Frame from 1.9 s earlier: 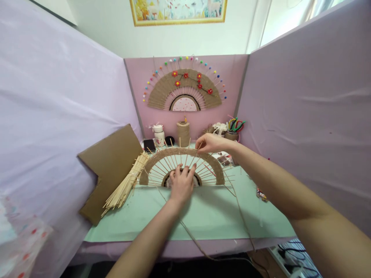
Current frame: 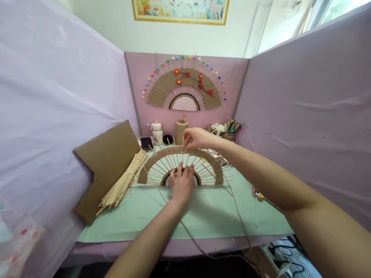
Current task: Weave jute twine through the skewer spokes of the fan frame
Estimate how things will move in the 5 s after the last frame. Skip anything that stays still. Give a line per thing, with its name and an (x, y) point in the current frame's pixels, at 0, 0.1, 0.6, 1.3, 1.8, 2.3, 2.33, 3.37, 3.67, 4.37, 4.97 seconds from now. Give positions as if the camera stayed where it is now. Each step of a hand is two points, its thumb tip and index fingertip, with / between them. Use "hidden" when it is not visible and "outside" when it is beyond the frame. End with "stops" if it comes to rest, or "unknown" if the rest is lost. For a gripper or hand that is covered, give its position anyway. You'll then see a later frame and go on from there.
woven skewer fan frame: (181, 161) (181, 161) (181, 161) (180, 161) (181, 160) (181, 160) (182, 160) (182, 161) (182, 163) (183, 163) (187, 170)
right hand: (186, 151)/(183, 142) (185, 152)/(182, 142) (193, 150)/(190, 135) (202, 153)/(200, 143) (208, 154)/(207, 146) (201, 151)/(198, 141) (201, 150)/(199, 140) (200, 149)/(194, 142) (200, 151)/(195, 144) (201, 150)/(202, 139) (190, 199)/(185, 182)

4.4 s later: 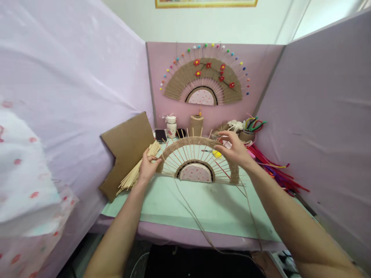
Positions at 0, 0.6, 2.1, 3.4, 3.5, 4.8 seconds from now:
woven skewer fan frame: (197, 157) (199, 164) (197, 181) stops
loose jute twine strand: (196, 218) (196, 218) (168, 245) (169, 248) (169, 248) (155, 243)
right hand: (216, 145)/(219, 134) (201, 192)/(197, 176) (182, 260)/(184, 268) (179, 265)/(176, 258) (179, 267)/(176, 260) (177, 259)/(175, 257)

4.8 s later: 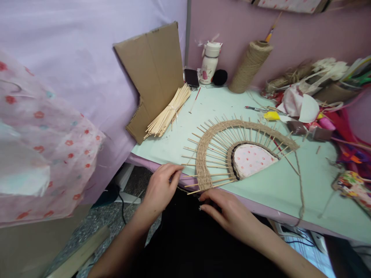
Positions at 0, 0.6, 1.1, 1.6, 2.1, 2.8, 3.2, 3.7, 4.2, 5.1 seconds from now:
woven skewer fan frame: (241, 144) (240, 144) (241, 144) (241, 144) (241, 144) (242, 143) (244, 136) (246, 134) stops
loose jute twine strand: (183, 190) (181, 188) (187, 193) (186, 194) (187, 198) (190, 197) (184, 184) (159, 214) (182, 176) (214, 206)
left hand: (179, 171)/(184, 169) (174, 169)/(180, 165) (184, 175)/(191, 173) (182, 175)/(189, 173) (184, 179)/(191, 175) (188, 186)/(189, 179) (190, 170)/(189, 167) (183, 159)/(175, 156) (189, 164)/(185, 163) (199, 171)/(197, 166)
right hand: (202, 205)/(200, 203) (202, 206)/(200, 203) (202, 205)/(200, 204) (201, 204)/(200, 201) (202, 202)/(200, 201) (202, 199)/(199, 196) (199, 178)/(196, 175) (198, 171)/(195, 167) (197, 169)/(195, 168) (268, 158)/(271, 156)

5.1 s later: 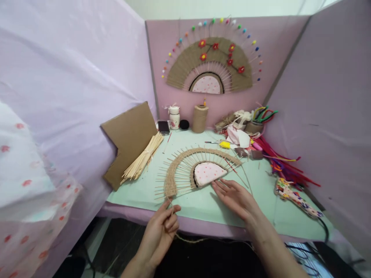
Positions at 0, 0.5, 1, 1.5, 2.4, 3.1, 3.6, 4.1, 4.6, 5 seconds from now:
woven skewer fan frame: (201, 164) (196, 160) (236, 112) (224, 121) (228, 119) stops
loose jute twine strand: (188, 240) (164, 195) (207, 193) (202, 189) (201, 186) (204, 190) (205, 189) (204, 189) (204, 190) (199, 190)
left hand: (172, 205)/(170, 201) (160, 189)/(167, 187) (188, 138)/(191, 141) (181, 137)/(173, 131) (177, 136)/(171, 139) (185, 138)/(183, 132) (186, 140)/(184, 137) (187, 139)/(185, 137) (188, 142)/(184, 143) (187, 147)/(181, 147)
right hand: (223, 181)/(224, 179) (202, 166)/(204, 166) (228, 135)/(234, 128) (218, 138)/(223, 135) (222, 137)/(226, 134) (224, 138)/(228, 134) (226, 138)/(229, 135) (226, 137)/(229, 133) (228, 136)/(230, 132) (229, 137)/(232, 132)

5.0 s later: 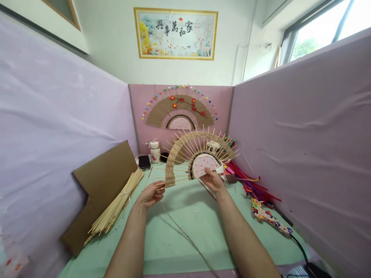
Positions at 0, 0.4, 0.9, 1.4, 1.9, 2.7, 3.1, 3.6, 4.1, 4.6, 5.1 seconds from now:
loose jute twine strand: (183, 232) (189, 242) (192, 243) (193, 243) (190, 245) (191, 245) (191, 243) (194, 242) (202, 229) (191, 223) (190, 225)
left hand: (167, 184)/(162, 184) (166, 184)/(163, 186) (167, 183)/(167, 182) (167, 186)/(165, 185) (165, 186)/(162, 186) (171, 192)/(167, 193) (168, 187)/(166, 188) (170, 181)/(171, 174) (183, 195)/(182, 186) (158, 175)/(159, 174) (157, 176)/(157, 175)

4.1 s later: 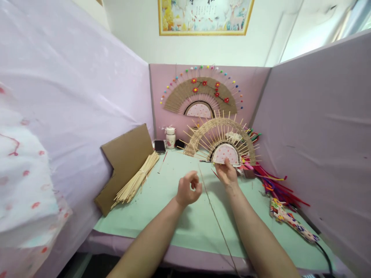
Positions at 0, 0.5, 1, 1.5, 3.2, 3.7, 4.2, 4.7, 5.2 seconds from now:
woven skewer fan frame: (222, 141) (218, 141) (216, 142) (212, 143) (185, 141) (183, 143) (182, 145) (181, 144) (189, 145)
loose jute twine strand: (214, 215) (205, 208) (204, 209) (202, 216) (230, 206) (217, 215) (209, 222) (182, 239) (182, 237)
left hand: (199, 181)/(198, 172) (175, 159)/(176, 158) (174, 159)/(173, 158) (175, 157)/(179, 154) (162, 155)/(165, 150) (158, 155)/(161, 150) (161, 156)/(164, 150) (173, 158)/(171, 151) (180, 161)/(180, 155)
right hand: (224, 156)/(226, 153) (219, 158)/(222, 153) (216, 159)/(218, 156) (212, 160)/(214, 156) (200, 153)/(194, 148) unknown

